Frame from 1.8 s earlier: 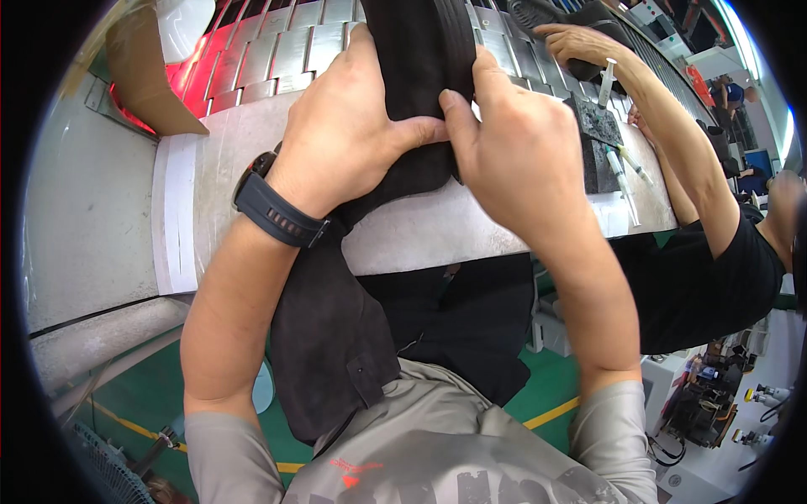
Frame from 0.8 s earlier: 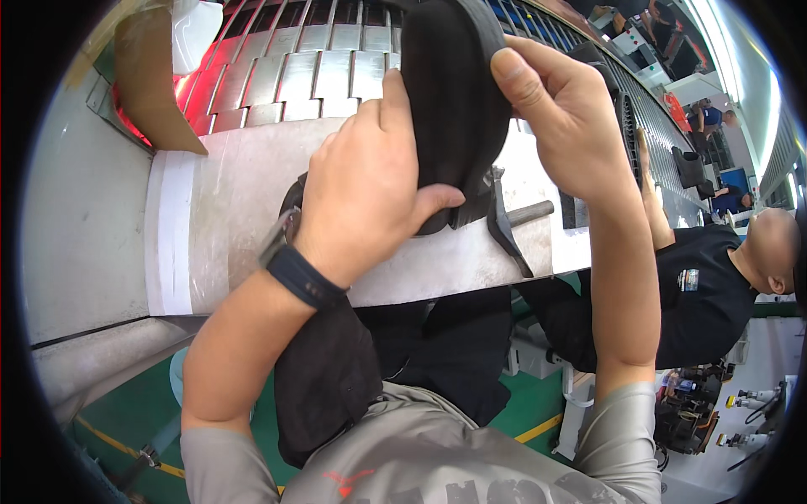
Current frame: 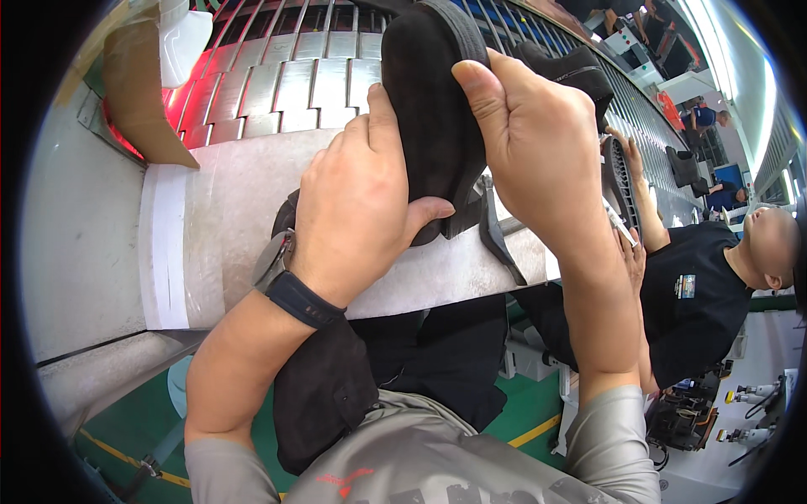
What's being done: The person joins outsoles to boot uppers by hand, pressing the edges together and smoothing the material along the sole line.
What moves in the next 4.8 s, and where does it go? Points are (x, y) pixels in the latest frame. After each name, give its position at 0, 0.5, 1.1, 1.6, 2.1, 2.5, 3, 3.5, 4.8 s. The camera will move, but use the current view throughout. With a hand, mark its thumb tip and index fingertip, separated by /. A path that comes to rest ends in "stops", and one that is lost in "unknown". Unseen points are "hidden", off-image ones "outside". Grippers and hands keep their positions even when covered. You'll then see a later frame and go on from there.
black suede boot with rubber outsole: (431, 164) (449, 170) (443, 178) (470, 210) (447, 197) (411, 177) (467, 314) (400, 313) (380, 292)
left hand: (434, 200)/(380, 85) (443, 212)/(406, 82) (438, 217)/(394, 95) (443, 251)/(432, 128) (434, 233)/(399, 98) (420, 211)/(372, 82) (444, 312)/(453, 247) (398, 298)/(426, 263) (429, 256)/(391, 231)
right hand: (453, 60)/(482, 85) (517, 20)/(501, 93) (483, 21)/(512, 104) (545, 45)/(540, 139) (506, 49)/(502, 101) (462, 85)/(485, 118) (636, 393)/(561, 238) (495, 387)/(510, 318) (429, 338)/(450, 252)

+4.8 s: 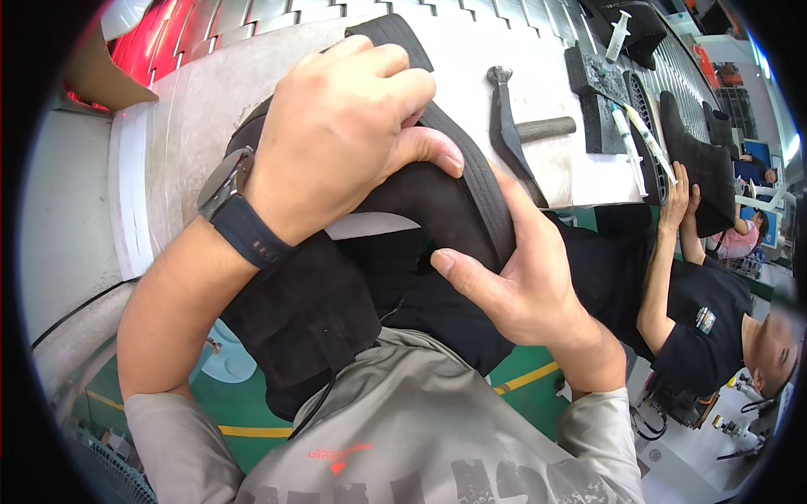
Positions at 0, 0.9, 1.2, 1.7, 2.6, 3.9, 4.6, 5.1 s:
black suede boot with rubber outsole: (378, 195) (355, 187) (351, 185) (344, 177) (409, 94) (471, 57) (653, 185) (598, 344)
left hand: (444, 152)/(393, 115) (407, 103)/(359, 76) (403, 108)/(351, 79) (343, 135)/(347, 56) (484, 71)/outside (479, 107)/outside (532, 267)/(634, 58) (521, 357)/(590, 284)
right hand: (441, 257)/(471, 148) (416, 232)/(453, 121) (439, 240)/(461, 135) (434, 259)/(470, 143) outside outside (714, 153)/(731, 81) (649, 378)/(672, 308)

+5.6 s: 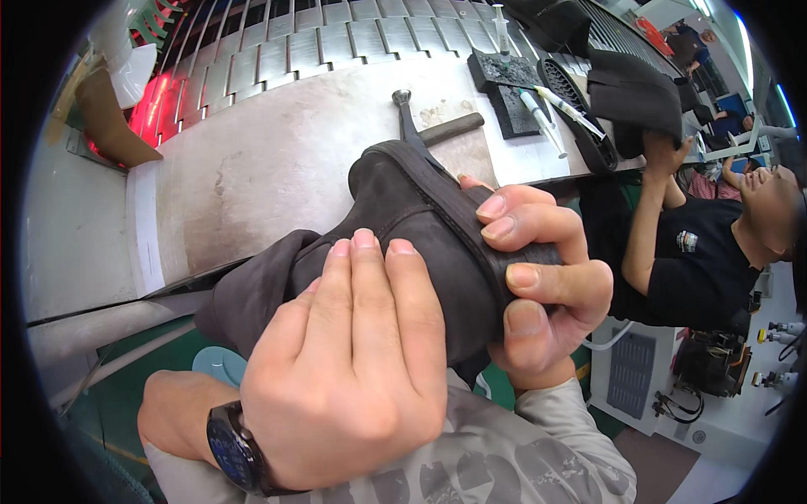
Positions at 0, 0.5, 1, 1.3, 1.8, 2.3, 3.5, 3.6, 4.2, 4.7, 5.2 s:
black suede boot with rubber outsole: (403, 246) (411, 223) (285, 166) (292, 171) (307, 167) (304, 169) (287, 178) (285, 175) (299, 165) (289, 183) (319, 181)
left hand: (391, 301)/(379, 239) (413, 279)/(418, 234) (296, 222)/(304, 182) (308, 233)/(315, 190) (355, 241)/(330, 186) (349, 247)/(320, 187) (350, 199)/(322, 131) (355, 197)/(318, 128) (363, 185)/(330, 118) (281, 245)/(267, 194) (343, 72)/(337, 82)
right hand: (495, 307)/(517, 270) (523, 300)/(546, 266) (343, 221)/(374, 148) (374, 200)/(389, 147) (395, 175)/(398, 156) (368, 184)/(386, 173) (386, 127)/(380, 88) (392, 78)/(376, 64) (334, 66)/(350, 95) (336, 39)/(354, 83) (430, 74)/(408, 84)

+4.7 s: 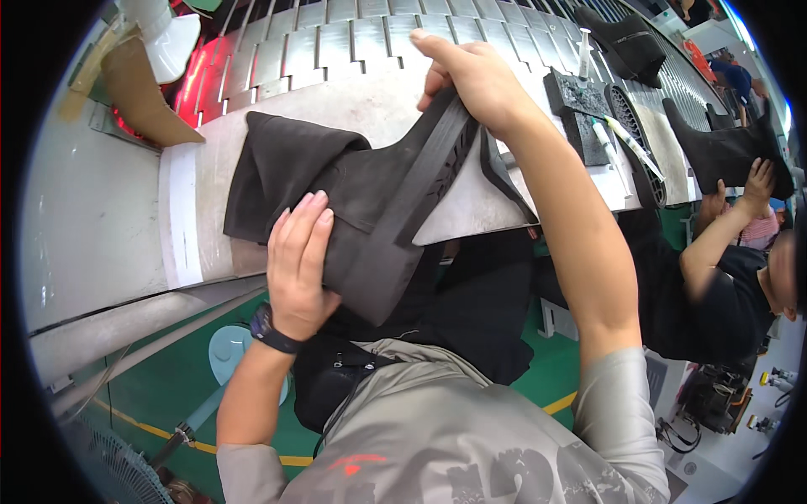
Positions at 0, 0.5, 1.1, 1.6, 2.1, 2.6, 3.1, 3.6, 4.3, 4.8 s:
black suede boot with rubber outsole: (353, 195) (386, 195) (402, 193) (400, 183) (407, 167) (413, 176) (406, 104) (549, 126) (454, 253) (492, 273)
left hand: (336, 256)/(330, 207) (426, 81)/(411, 87) (404, 86)/(407, 74) (436, 155)/(395, 99) (447, 125)/(395, 98) (455, 136)/(408, 117) (479, 78)/outside (512, 205)/(551, 52) (284, 230)/(319, 180) (504, 368)/(514, 335)
right hand: (415, 40)/(427, 90) (516, 96)/(486, 99) (448, 66)/(433, 80) (440, 73)/(445, 62) (487, 138)/(489, 116) (448, 262)/(491, 179) (468, 197)/(532, 116) (649, 118)/(608, 54) (511, 377)/(587, 236) (432, 339)/(441, 291)

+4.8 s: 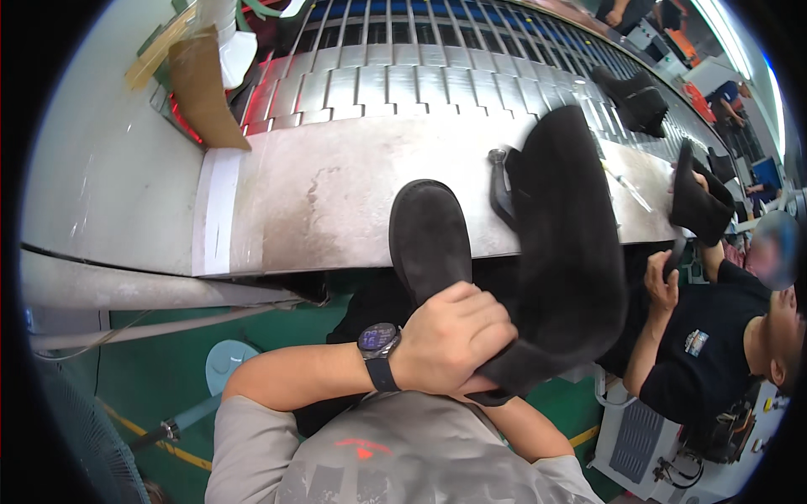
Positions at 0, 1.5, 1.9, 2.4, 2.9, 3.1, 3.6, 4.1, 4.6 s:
black suede boot with rubber outsole: (492, 290) (435, 333) (451, 334) (467, 320) (458, 341) (444, 349) (435, 344) (433, 308) (435, 306)
left hand: (500, 368)/(509, 333) (420, 249)/(443, 208) (393, 270)/(377, 220) (382, 293)/(389, 287) (357, 273)/(377, 256) (269, 211)/(385, 216) (294, 195)/(395, 247) (442, 237)/(386, 151) (435, 226)/(433, 176)
right hand: (434, 356)/(445, 313) (428, 328)/(435, 301) (458, 334)/(462, 301) (494, 351)/(491, 323) (471, 353)/(470, 325) (445, 369)/(446, 339) (425, 356)/(434, 322) (427, 329)/(443, 296) (419, 341)/(440, 296)

